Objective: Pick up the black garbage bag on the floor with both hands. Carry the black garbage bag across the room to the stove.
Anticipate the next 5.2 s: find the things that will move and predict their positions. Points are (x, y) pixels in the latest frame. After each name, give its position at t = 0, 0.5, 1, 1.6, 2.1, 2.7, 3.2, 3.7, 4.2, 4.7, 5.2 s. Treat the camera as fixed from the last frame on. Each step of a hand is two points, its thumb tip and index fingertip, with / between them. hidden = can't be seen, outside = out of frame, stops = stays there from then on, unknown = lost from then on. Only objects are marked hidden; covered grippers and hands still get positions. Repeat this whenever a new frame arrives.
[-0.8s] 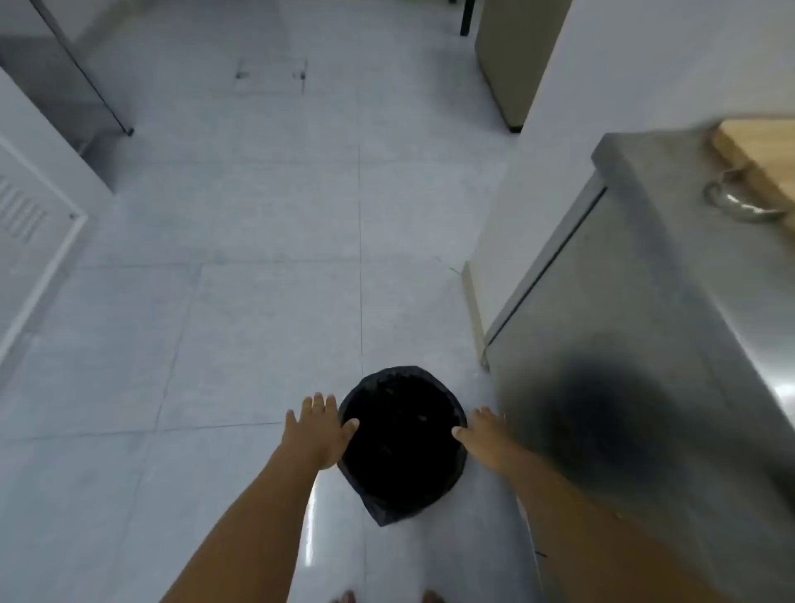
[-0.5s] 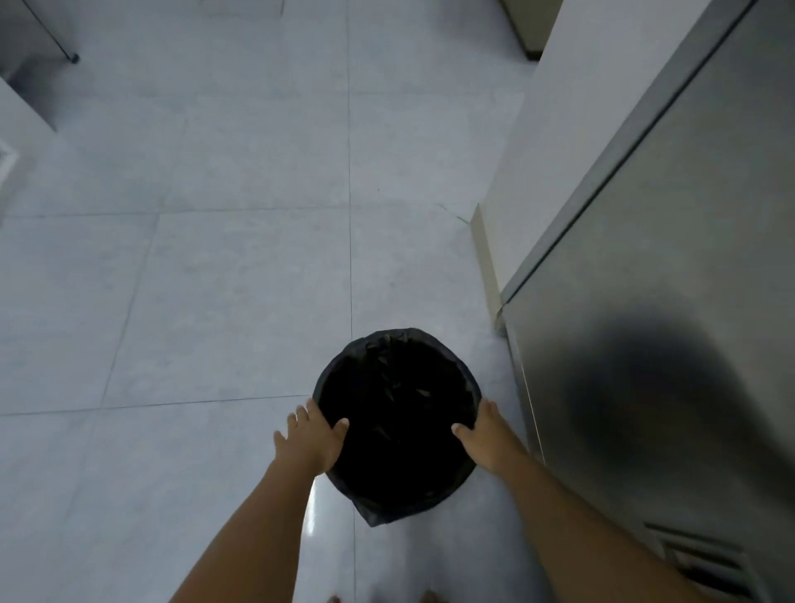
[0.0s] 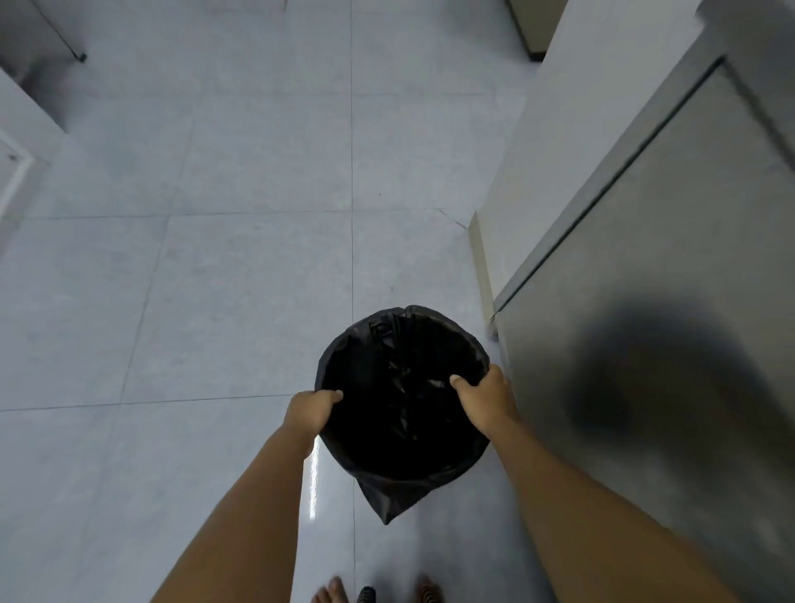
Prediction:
bin lined with black garbage bag: (402, 404) (401, 272) (296, 59) outside outside outside outside outside outside outside outside
left hand: (339, 398)/(329, 402) (266, 241)/(262, 281) (155, 14)/(177, 94) outside outside outside outside outside outside outside outside
right hand: (449, 373)/(477, 371) (499, 208)/(546, 209) (420, 32)/(482, 73) outside outside outside outside outside outside outside outside

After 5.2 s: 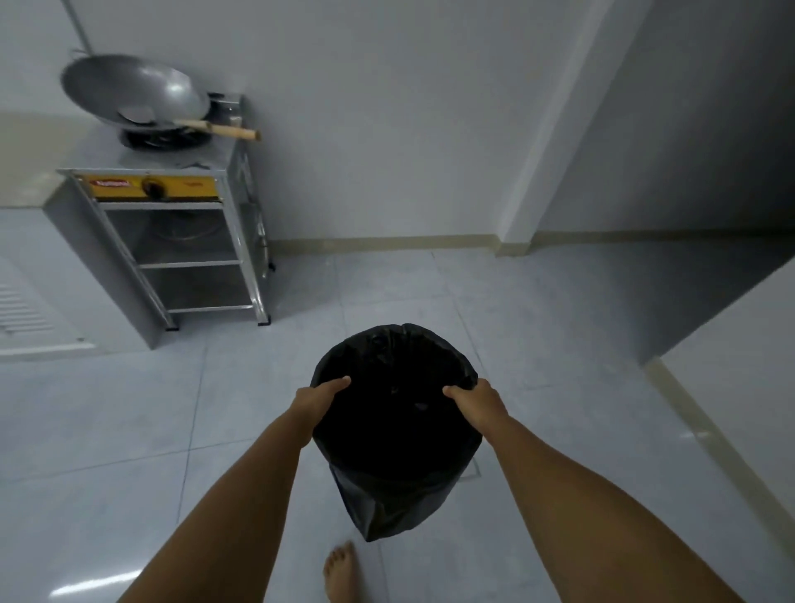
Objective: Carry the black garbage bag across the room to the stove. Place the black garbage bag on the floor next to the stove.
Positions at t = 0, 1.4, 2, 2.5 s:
bin lined with black garbage bag: (395, 418) (324, 228) (322, 269) (323, 266)
left hand: (352, 376)/(329, 392) (302, 212)/(295, 226) (304, 259)/(295, 271) (306, 266)/(293, 266)
right hand: (440, 386)/(460, 388) (344, 219)/(355, 224) (338, 261)/(349, 259) (341, 267)/(355, 262)

